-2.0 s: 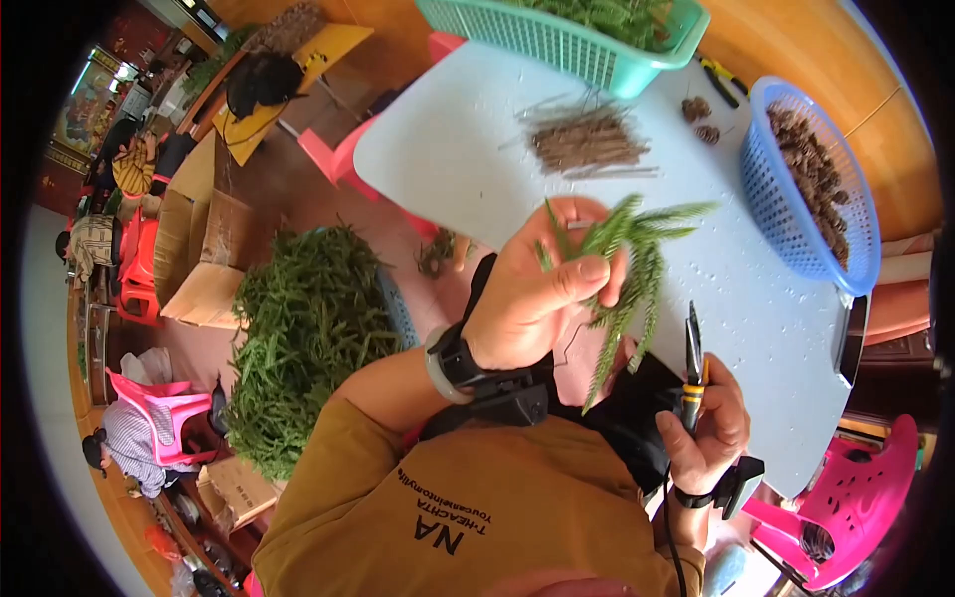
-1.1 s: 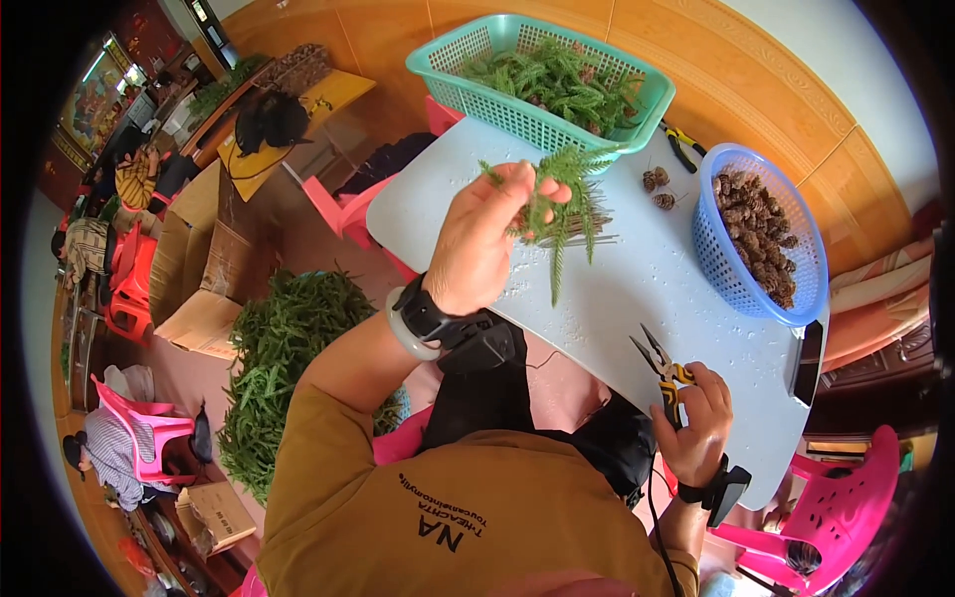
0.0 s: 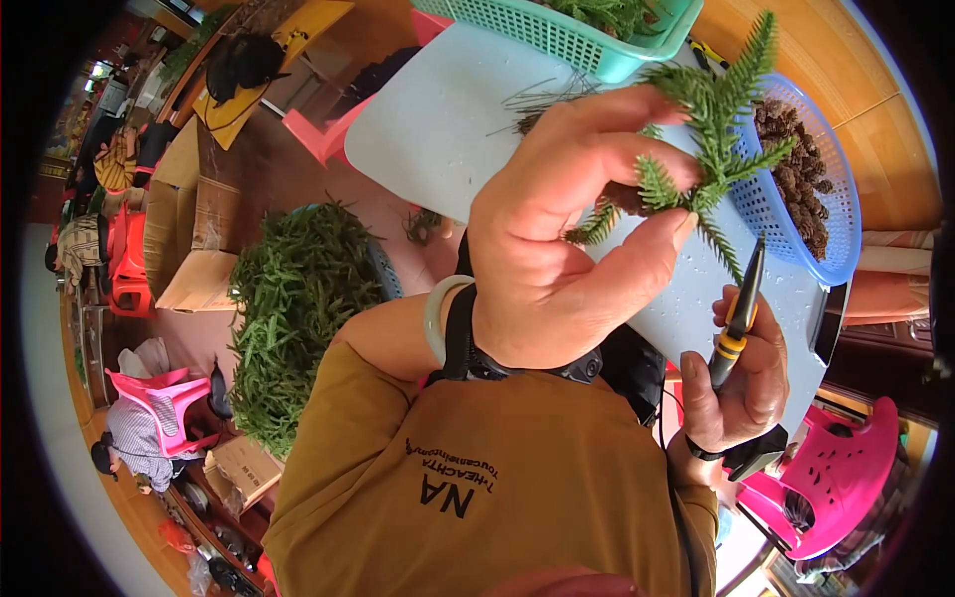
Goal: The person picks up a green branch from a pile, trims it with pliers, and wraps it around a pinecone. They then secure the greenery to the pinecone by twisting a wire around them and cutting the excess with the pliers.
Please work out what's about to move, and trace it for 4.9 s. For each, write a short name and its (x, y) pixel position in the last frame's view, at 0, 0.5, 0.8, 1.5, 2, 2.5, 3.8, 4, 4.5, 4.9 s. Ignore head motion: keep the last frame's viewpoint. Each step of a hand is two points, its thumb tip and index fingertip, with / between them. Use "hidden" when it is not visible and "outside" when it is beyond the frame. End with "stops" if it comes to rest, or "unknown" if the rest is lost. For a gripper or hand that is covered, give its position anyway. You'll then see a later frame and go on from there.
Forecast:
small green wreath with pinecone: (695, 157) (699, 158) (697, 158) (688, 184) (679, 173) (637, 158) (659, 176) (661, 176) stops
yellow and black needle-nose pliers: (736, 328) (701, 319) (690, 322) (682, 349) (679, 336) (685, 316) (695, 306) (693, 310) (693, 303) (694, 295)
left hand: (654, 221)/(678, 170) (662, 237)/(684, 206) (654, 242)/(674, 211) (644, 278)/(676, 253) (630, 268)/(664, 230) (643, 238)/(639, 188) (663, 246)/(661, 185) (663, 247)/(661, 181) (664, 245)/(656, 175) (665, 246)/(662, 185)
right hand: (681, 353)/(725, 346) (653, 349)/(693, 334) (641, 353)/(681, 333) (629, 396)/(664, 361) (628, 381)/(664, 353) (637, 383)/(670, 340) (641, 347)/(680, 328) (644, 346)/(684, 328) (646, 333)/(688, 322) (648, 323)/(688, 313)

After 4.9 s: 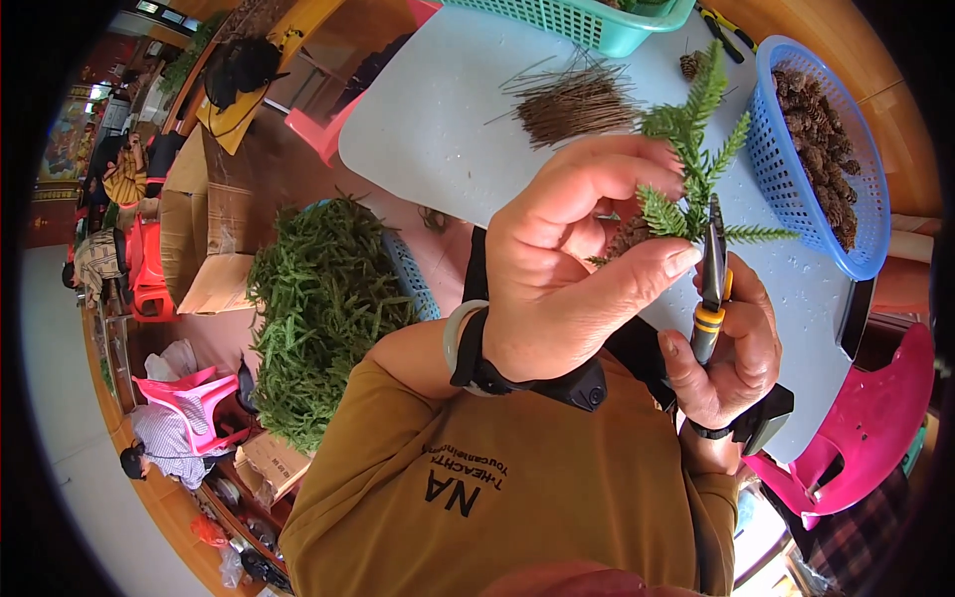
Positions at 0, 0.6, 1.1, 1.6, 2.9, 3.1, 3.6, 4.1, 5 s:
small green wreath with pinecone: (675, 179) (678, 188) (680, 190) (676, 178) (671, 293) (667, 304) (646, 317) (645, 301) hidden
yellow and black needle-nose pliers: (712, 298) (714, 297) (708, 294) (706, 288) (771, 310) (761, 311) (742, 312) (741, 307) (720, 279)
left hand: (676, 254)/(671, 183) (682, 256)/(676, 210) (685, 284)/(678, 229) (686, 258)/(674, 204) (685, 228)/(706, 224) (694, 247)/(712, 245) (683, 248)/(694, 248) (679, 232)/(692, 236) outside
right hand: (662, 329)/(705, 320) (664, 329)/(707, 321) (656, 311)/(705, 315) (660, 313)/(707, 312) (739, 358)/(776, 334) (739, 359)/(771, 333) (722, 344)/(755, 325) (717, 328)/(756, 323) (708, 322)/(739, 308)

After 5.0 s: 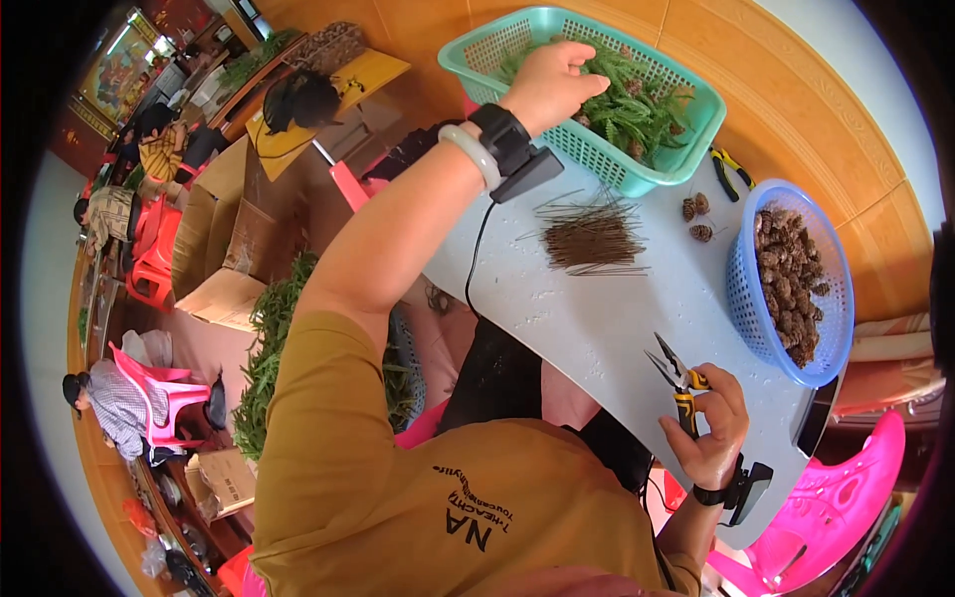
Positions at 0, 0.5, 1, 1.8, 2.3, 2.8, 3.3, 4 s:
yellow and black needle-nose pliers: (683, 385) (709, 359) (690, 353) (683, 347) (681, 347) (679, 346) (624, 391) hidden
green fir branch: hidden hidden hidden hidden hidden (274, 360) (451, 334) (562, 501)
left hand: (602, 71)/(593, 55) (356, 251)/(357, 248) (345, 377)/(327, 373) (291, 361)/(290, 356) (269, 359)/(261, 357) (265, 344)/(264, 342) (426, 345)/(429, 318) (522, 514)/(539, 484)
right hand: (670, 419)/(696, 408) (692, 394)/(711, 380) (684, 377)/(700, 362) (681, 371)/(693, 352) (680, 370)/(694, 348) (677, 368)/(693, 354) (618, 410)/(647, 384) (606, 514)/(604, 503)

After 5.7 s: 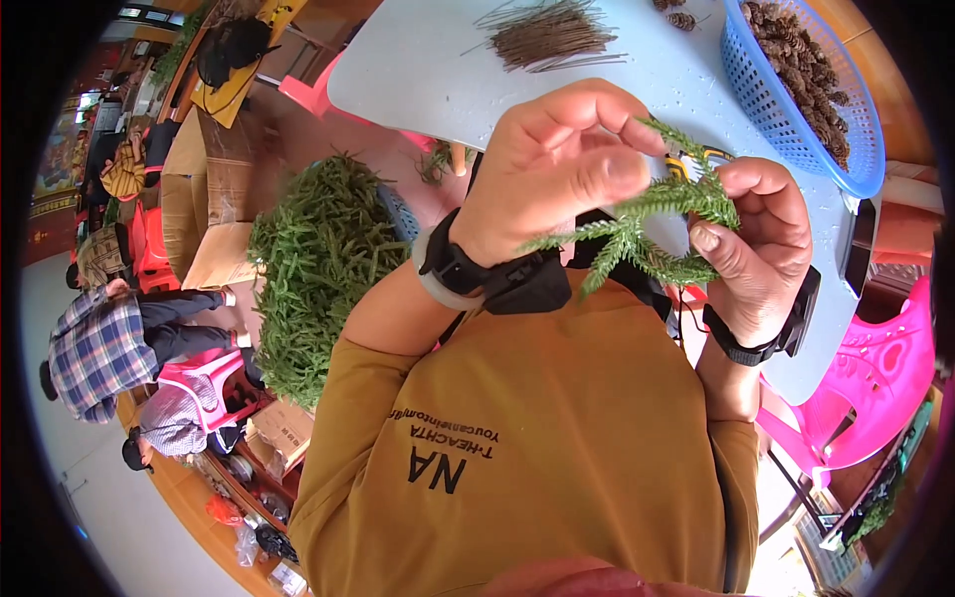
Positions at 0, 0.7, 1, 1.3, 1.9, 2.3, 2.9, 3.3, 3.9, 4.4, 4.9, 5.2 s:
green fir branch: (664, 212) (642, 185) (600, 152) (582, 154) (623, 176) (625, 176) (618, 160) (609, 168) (600, 162) (596, 182) (587, 194) (582, 191)
left hand: (643, 169)/(656, 119) (613, 136)/(617, 117) (604, 120)/(615, 106) (602, 129)/(620, 126) (616, 157)/(632, 140) (601, 161)/(625, 151) (578, 175)/(584, 139) (552, 138)/(584, 137) (540, 137)/(575, 125) (576, 146)/(571, 104) (594, 184)/(594, 151) (578, 182)/(567, 144)
right hand: (696, 238)/(724, 170) (717, 213)/(683, 139) (676, 194)/(668, 138) (658, 177)/(666, 138) (649, 171)/(662, 120) (646, 182)/(658, 156) (649, 176)/(662, 167) (667, 182)/(636, 159) (673, 224)/(625, 157) (676, 197)/(646, 179) (652, 200)/(634, 180) (637, 205)/(630, 167)

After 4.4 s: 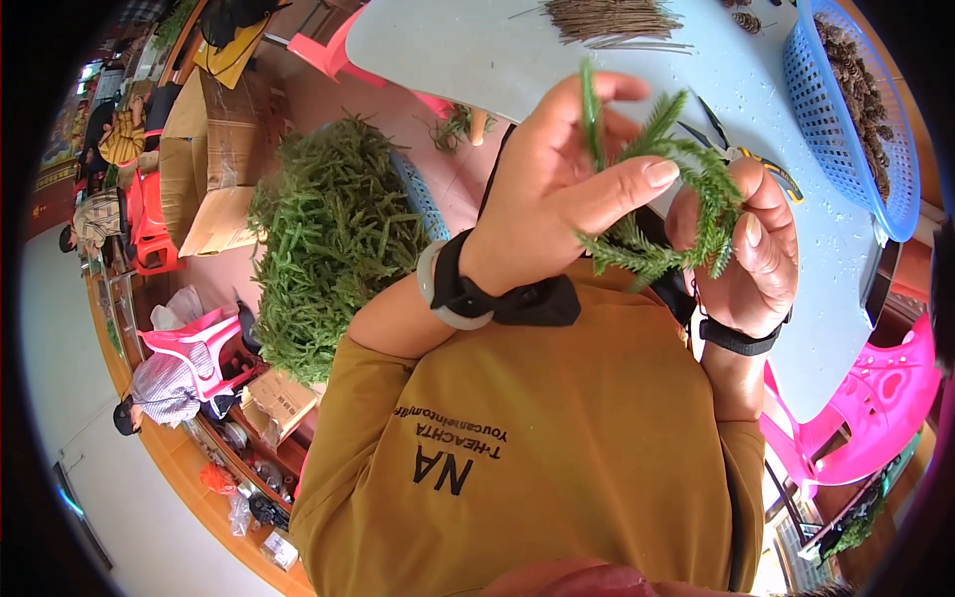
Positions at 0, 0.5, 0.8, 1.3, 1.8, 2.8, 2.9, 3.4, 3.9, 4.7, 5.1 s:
green fir branch: (675, 197) (663, 210) (656, 203) (674, 214) (678, 200) (653, 210) (650, 202) (675, 186) (673, 170) (674, 163) (659, 213)
left hand: (663, 154)/(650, 99) (674, 199)/(677, 161) (651, 192)/(647, 147) (643, 186)/(648, 172) (660, 198)/(663, 170) (658, 288)/(684, 184) (655, 293)/(683, 155) (619, 179)/(605, 76) (620, 164)/(631, 143) (625, 180)/(612, 109) (657, 220)/(671, 164)
right hand: (759, 233)/(725, 201) (740, 236)/(713, 200) (718, 234)/(707, 183) (687, 239)/(704, 199) (704, 225)/(720, 196) (699, 229)/(716, 199) (717, 226)/(725, 195) (757, 199)/(746, 163) (739, 188)/(727, 157) (734, 210)/(727, 149) (690, 248)/(717, 171)

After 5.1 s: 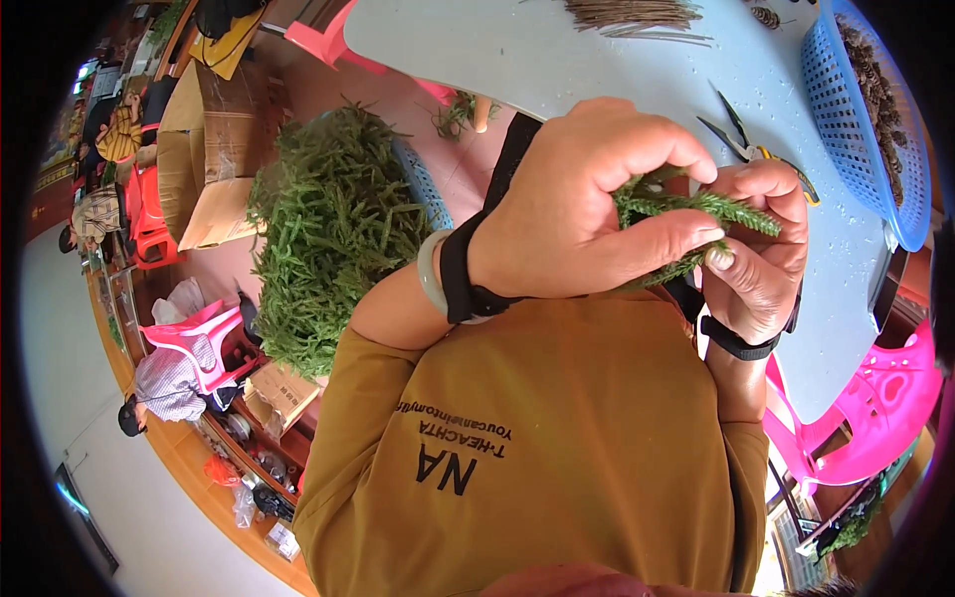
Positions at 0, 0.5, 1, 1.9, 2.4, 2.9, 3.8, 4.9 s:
green fir branch: (683, 216) (691, 230) (694, 215) (693, 215) (702, 207) (699, 211) (691, 216) (709, 198)
left hand: (680, 223)/(699, 165) (685, 250)/(707, 186) (674, 174)/(677, 122) (679, 227)/(721, 146) (663, 204)/(679, 149) (658, 203)/(662, 184) (674, 208)/(674, 190) (655, 193)/(663, 174)
right hand: (714, 255)/(744, 174) (761, 257)/(739, 156) (724, 269)/(723, 141) (724, 231)/(721, 190) (754, 207)/(733, 176) (729, 225)/(730, 185) (714, 235)/(713, 196) (779, 214)/(759, 175)

